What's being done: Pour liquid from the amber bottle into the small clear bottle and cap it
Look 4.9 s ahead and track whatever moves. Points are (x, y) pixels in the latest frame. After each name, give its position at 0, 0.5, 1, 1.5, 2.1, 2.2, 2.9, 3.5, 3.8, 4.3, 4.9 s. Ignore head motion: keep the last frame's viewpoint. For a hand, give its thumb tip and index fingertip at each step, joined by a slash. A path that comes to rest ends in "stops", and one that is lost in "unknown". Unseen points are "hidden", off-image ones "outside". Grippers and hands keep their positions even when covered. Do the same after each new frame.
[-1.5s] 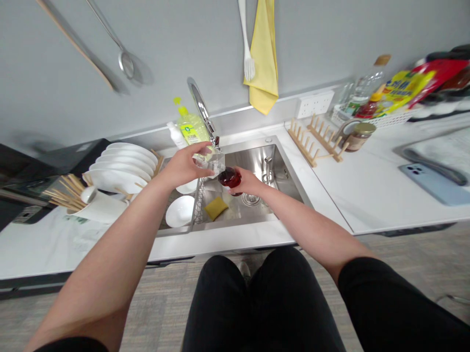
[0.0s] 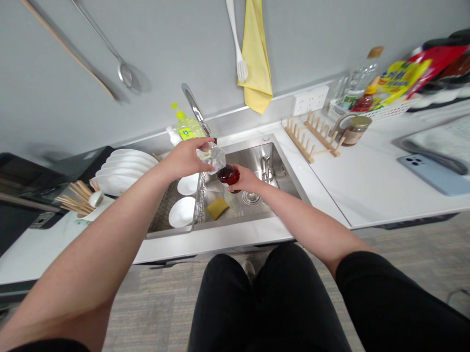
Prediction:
amber bottle: (229, 175) (230, 174) (229, 174) (229, 174) (229, 178) (229, 181) (244, 190) (337, 179) (337, 175) (341, 167) (340, 170)
small clear bottle: (213, 157) (215, 155) (215, 155) (214, 156) (202, 176) (199, 187) (202, 208) (205, 210) (206, 210) (206, 208) (213, 214)
left hand: (216, 170)/(214, 142) (217, 168)/(217, 140) (217, 169)/(219, 142) (216, 169)/(215, 143) (208, 186)/(195, 164) (200, 192)/(193, 177) (207, 217)/(194, 197) (210, 219)/(200, 202) (210, 218)/(200, 202) (211, 218)/(201, 202) (216, 228)/(208, 204)
right hand: (227, 190)/(225, 170) (226, 189)/(225, 169) (227, 189)/(225, 169) (227, 190)/(225, 169) (228, 194)/(223, 173) (227, 195)/(224, 174) (238, 206)/(243, 182) (321, 189)/(334, 169) (323, 182)/(336, 166) (326, 178)/(340, 158) (228, 231)/(231, 202)

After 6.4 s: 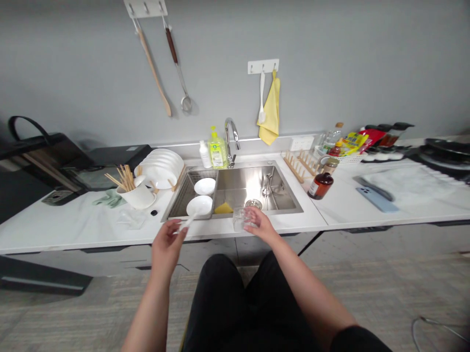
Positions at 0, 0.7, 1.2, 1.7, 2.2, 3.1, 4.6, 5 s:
small clear bottle: (243, 219) (255, 258) (260, 282) (260, 287) (256, 290) (261, 296) (136, 219) (130, 215)
white pump cap with tube: (183, 226) (238, 245) (242, 265) (243, 263) (244, 262) (247, 263) (132, 224) (126, 220)
left hand: (184, 226)/(180, 223) (240, 251)/(236, 251) (240, 278)/(257, 258) (249, 279)/(250, 250) (246, 278)/(241, 241) (252, 279)/(241, 242) (149, 221)/(129, 223) (142, 217)/(121, 217)
right hand: (242, 230)/(244, 211) (250, 267)/(250, 237) (251, 286)/(251, 250) (251, 291)/(251, 253) (252, 298)/(253, 253) (253, 300)/(255, 256) (258, 215)/(260, 214) (259, 215)/(260, 215)

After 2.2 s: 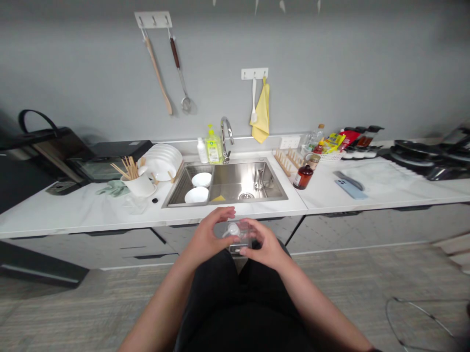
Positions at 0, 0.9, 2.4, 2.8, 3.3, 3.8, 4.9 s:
small clear bottle: (241, 237) (243, 238) (139, 204) (132, 203) (134, 201) (138, 203) (138, 203)
white pump cap with tube: (234, 229) (237, 229) (136, 208) (130, 205) (132, 202) hidden hidden
small black screw cap: (154, 200) (154, 200) (154, 200) (154, 200) (154, 200) hidden (199, 200)
left hand: (235, 236)/(231, 210) (239, 235)/(231, 211) (150, 207)/(132, 208) (144, 204)/(125, 204) (147, 203)/(126, 203) (164, 204)/(160, 204) (205, 199)/(201, 198)
right hand: (239, 250)/(241, 221) (240, 252)/(242, 221) (248, 200)/(250, 201) (249, 201)/(250, 201) (249, 200)/(251, 202) (249, 200)/(251, 202) (294, 178)/(307, 174)

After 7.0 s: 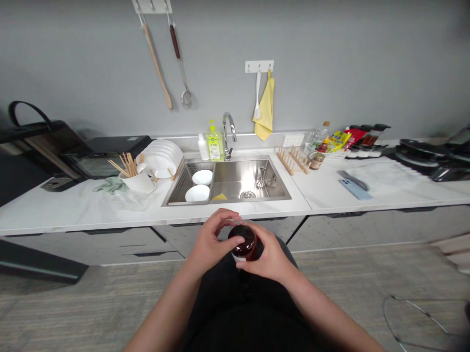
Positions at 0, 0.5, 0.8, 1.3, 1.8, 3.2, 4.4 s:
amber bottle: (244, 243) (243, 246) (243, 246) (244, 252) (190, 217) (152, 190) (159, 192)
small black screw cap: (241, 234) (241, 239) (238, 234) (239, 235) (177, 205) (143, 181) (153, 186)
left hand: (241, 240)/(239, 217) (235, 235)/(232, 214) (247, 239)/(240, 214) (247, 240)/(245, 225) (179, 200)/(175, 195) (204, 194)/(195, 204) (166, 191)/(154, 182)
right hand: (238, 263)/(239, 225) (237, 268)/(239, 228) (237, 266)/(239, 227) (244, 274)/(236, 232) (239, 236)/(240, 213) (271, 197)/(276, 205) (273, 198)/(278, 205)

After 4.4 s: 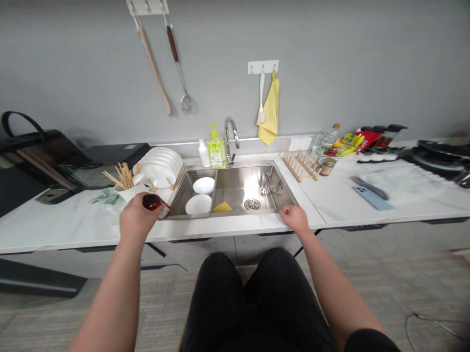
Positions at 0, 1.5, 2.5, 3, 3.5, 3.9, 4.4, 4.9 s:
amber bottle: (156, 205) (229, 214) stops
small black screw cap: (148, 200) hidden (230, 205) (230, 204) (230, 204) (230, 204) (231, 203) (232, 192)
left hand: (164, 204)/(151, 194) (239, 222)/(231, 210) stops
right hand: (281, 210)/(287, 217) (217, 202)/(233, 200) (228, 208)/(227, 200) (229, 206)/(228, 200) (230, 208)/(220, 197) (231, 206)/(222, 189) (229, 207)/(218, 190) (234, 196)/(226, 184)

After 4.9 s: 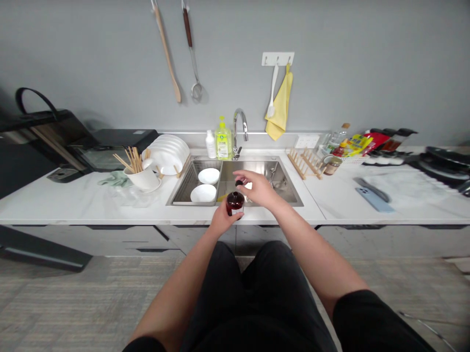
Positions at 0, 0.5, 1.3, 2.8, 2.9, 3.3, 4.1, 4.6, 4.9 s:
amber bottle: (235, 204) (235, 204) (235, 203) hidden (163, 177) stops
small clear bottle: (141, 198) (141, 198) (141, 198) (141, 198) (141, 198) (133, 195) (238, 224) (255, 241) (254, 242)
white pump cap with tube: hidden hidden hidden hidden hidden hidden (234, 215) (254, 233) (252, 233)
small black screw cap: (239, 183) (309, 200) (303, 194) stops
right hand: (241, 186)/(234, 175) (308, 197)/(310, 196) (304, 197)/(306, 192) (304, 196)/(304, 198) (304, 196)/(304, 197) (304, 197)/(304, 198) (247, 239)/(248, 204) (251, 257)/(251, 226) (249, 259)/(252, 228)

